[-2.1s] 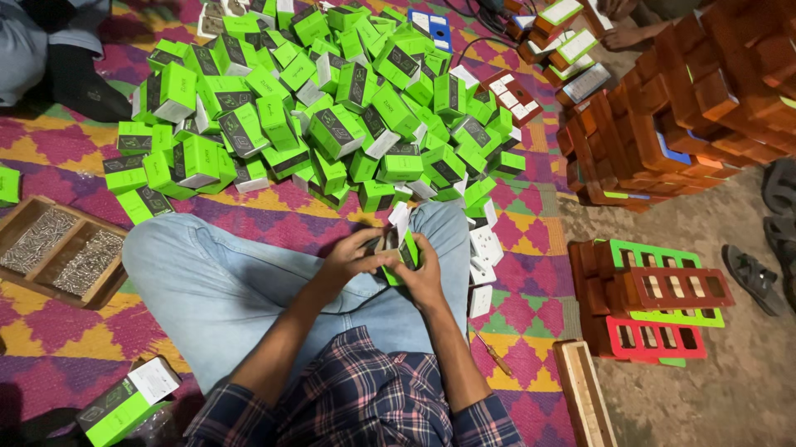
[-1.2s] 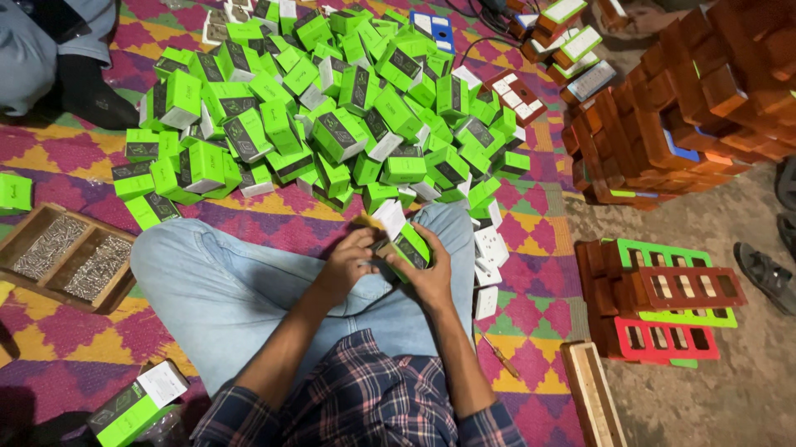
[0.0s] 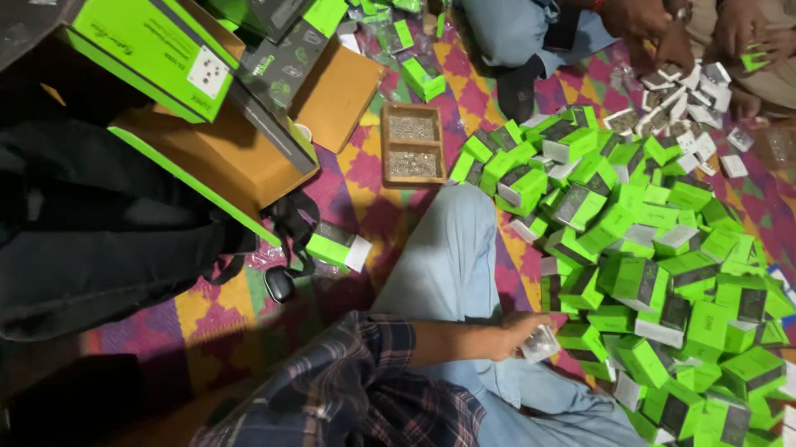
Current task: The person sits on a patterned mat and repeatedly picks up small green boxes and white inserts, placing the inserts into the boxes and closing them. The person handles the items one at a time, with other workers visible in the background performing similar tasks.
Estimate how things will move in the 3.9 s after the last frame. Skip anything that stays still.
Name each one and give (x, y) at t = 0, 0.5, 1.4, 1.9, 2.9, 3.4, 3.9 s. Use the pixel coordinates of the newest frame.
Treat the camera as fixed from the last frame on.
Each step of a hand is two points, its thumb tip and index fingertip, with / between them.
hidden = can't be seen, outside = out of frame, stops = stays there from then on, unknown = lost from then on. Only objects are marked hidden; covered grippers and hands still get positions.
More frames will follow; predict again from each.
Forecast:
white socket insert: (537, 344) (510, 342) (514, 339) (519, 356) (507, 342) (520, 358) (509, 346)
bunch of white socket inserts: outside outside hidden hidden outside (731, 352) (673, 151)
left hand: (551, 323)/(548, 329) (514, 300)/(514, 302) (524, 322)/(523, 323) (530, 339)/(529, 338) (516, 330)/(513, 327) (534, 341)/(527, 342) (522, 328)/(516, 329)
right hand: (534, 163)/(557, 143) outside outside outside outside (760, 355)/(746, 332) (730, 156)/(717, 161)

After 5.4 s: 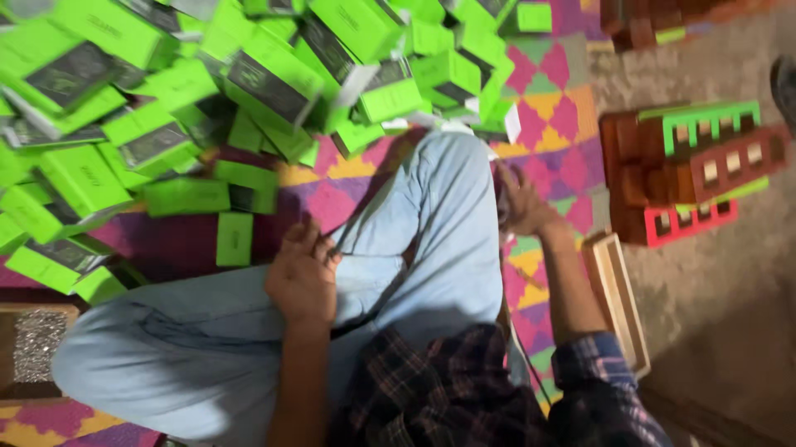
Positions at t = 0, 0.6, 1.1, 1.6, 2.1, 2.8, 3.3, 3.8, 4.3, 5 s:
bunch of white socket inserts: hidden (526, 194) (526, 194) (524, 205) (521, 215) (539, 173) outside outside hidden hidden
white socket insert: hidden hidden hidden hidden hidden hidden hidden hidden (506, 222) (523, 141)
left hand: (287, 251)/(298, 230) (305, 238)/(305, 228) (307, 238)/(309, 228) (303, 238)/(303, 229) (306, 249)/(308, 237) (326, 229)/(325, 224) (315, 219)/(312, 215) (322, 211)/(318, 207) (304, 225)/(312, 224) (321, 225)/(318, 221)
right hand: (496, 228)/(503, 160) (477, 184)/(482, 159) (485, 171)/(484, 159) (488, 181)/(490, 154) (518, 234)/(532, 190) (528, 205)/(521, 139) outside outside (519, 162)/(525, 146) (537, 121)/(548, 118)

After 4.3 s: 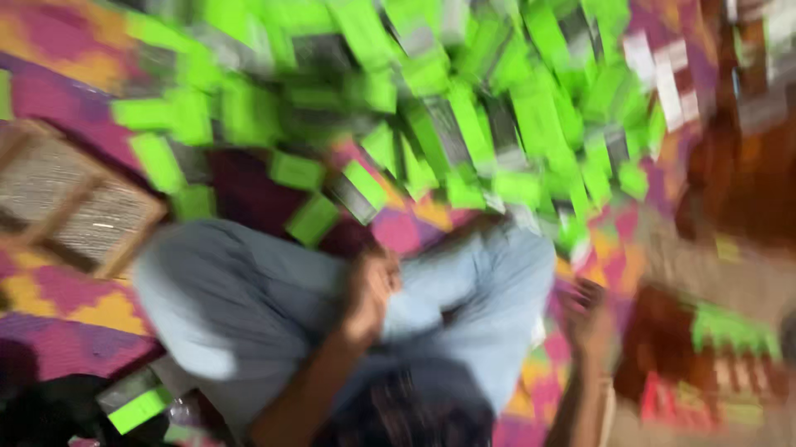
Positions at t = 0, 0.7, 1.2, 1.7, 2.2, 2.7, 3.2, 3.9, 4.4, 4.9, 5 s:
white socket insert: (537, 333) (607, 269) hidden hidden hidden hidden hidden hidden hidden hidden hidden
small green box: (312, 220) (312, 220) (312, 220) (348, 242) (384, 264) (420, 286) (412, 280) (412, 289) (408, 289) (398, 272) (410, 269)
left hand: (379, 253)/(384, 255) (392, 260)/(389, 255) (370, 241)/(365, 236) (334, 222)/(318, 196) (339, 202)/(336, 187) (418, 305)/(424, 286) (402, 291)/(419, 265) (404, 296)/(419, 267) (392, 292)/(412, 261) (378, 281)/(410, 258) (396, 292)/(422, 264)
right hand: (571, 285)/(578, 274) (620, 259)/(629, 260) outside (596, 327)/(607, 324) (411, 307)/(409, 301) (411, 299)/(434, 264) (405, 309)/(424, 271) (411, 314)/(427, 282) (418, 313)/(426, 281) (500, 288)/(499, 282) (496, 292)/(500, 282)

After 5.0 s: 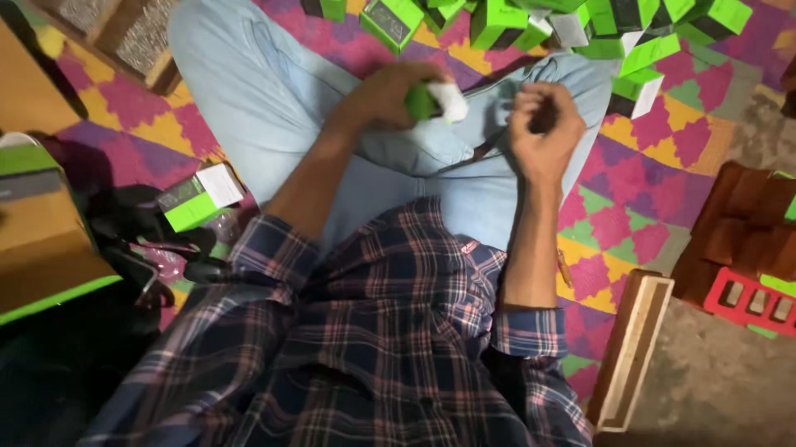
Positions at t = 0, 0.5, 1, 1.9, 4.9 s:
small green box: (433, 102) (448, 129) (439, 131) (487, 94) hidden
green and black box: (392, 19) (392, 19) (392, 19) (392, 19) (474, 91)
left hand: (417, 126)/(445, 91) (441, 143)/(458, 101) (445, 114)/(454, 112) (447, 99)/(450, 64) outside
right hand: (524, 105)/(529, 92) (476, 113)/(478, 128) (453, 123)/(454, 101) (520, 84)/(477, 82) (464, 113)/(493, 57)

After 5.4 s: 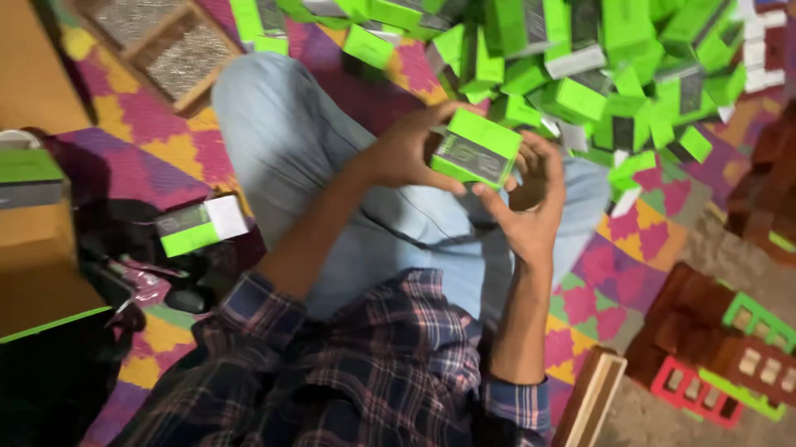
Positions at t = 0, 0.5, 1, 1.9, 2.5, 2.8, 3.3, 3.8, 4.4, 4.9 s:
green and black box: (475, 149) (471, 157) (477, 164) (449, 166) (482, 151) (502, 131) hidden hidden hidden hidden
left hand: (460, 196)/(477, 110) (448, 187)/(466, 134) (471, 187)/(480, 119) (462, 174)/(461, 141) (401, 323)/(377, 292) (411, 316)/(392, 290) (416, 323)/(385, 304) (393, 336)/(380, 310) (418, 336)/(400, 304) (402, 368)/(412, 333)
right hand: (473, 190)/(522, 138) (491, 189)/(511, 150) (529, 174)/(544, 163) (449, 200)/(493, 152) (466, 169)/(516, 141) (487, 148)/(541, 123) (540, 116)/(576, 75) (466, 224)/(479, 208) (570, 311)/(576, 304) (615, 168)/(667, 141)

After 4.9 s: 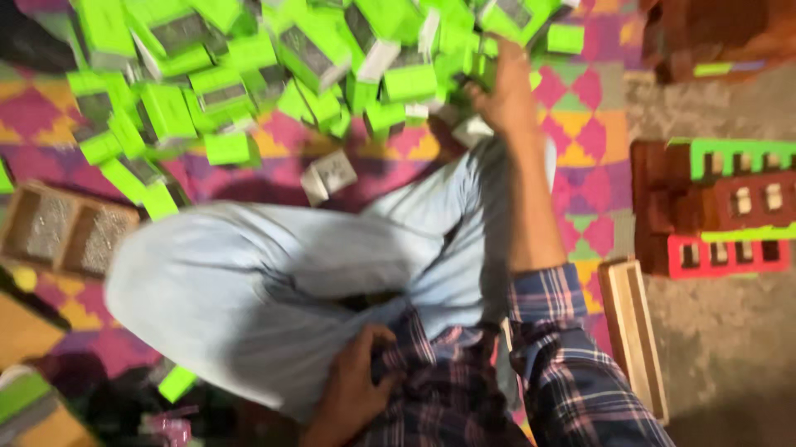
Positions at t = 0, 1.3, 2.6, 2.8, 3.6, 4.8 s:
green and black box: hidden (381, 243) (364, 186) (372, 175) (380, 169) (352, 177)
left hand: (393, 376)/(385, 340) (387, 278)/(377, 187) (390, 208)/(365, 151) (385, 200)/(365, 146) (381, 174)/(368, 155) (322, 173)/(343, 159)
right hand: (469, 84)/(486, 33) (393, 221)/(392, 210) (388, 196)/(370, 164) (401, 180)/(391, 158) (416, 139)/(416, 131) (353, 210)/(383, 157)

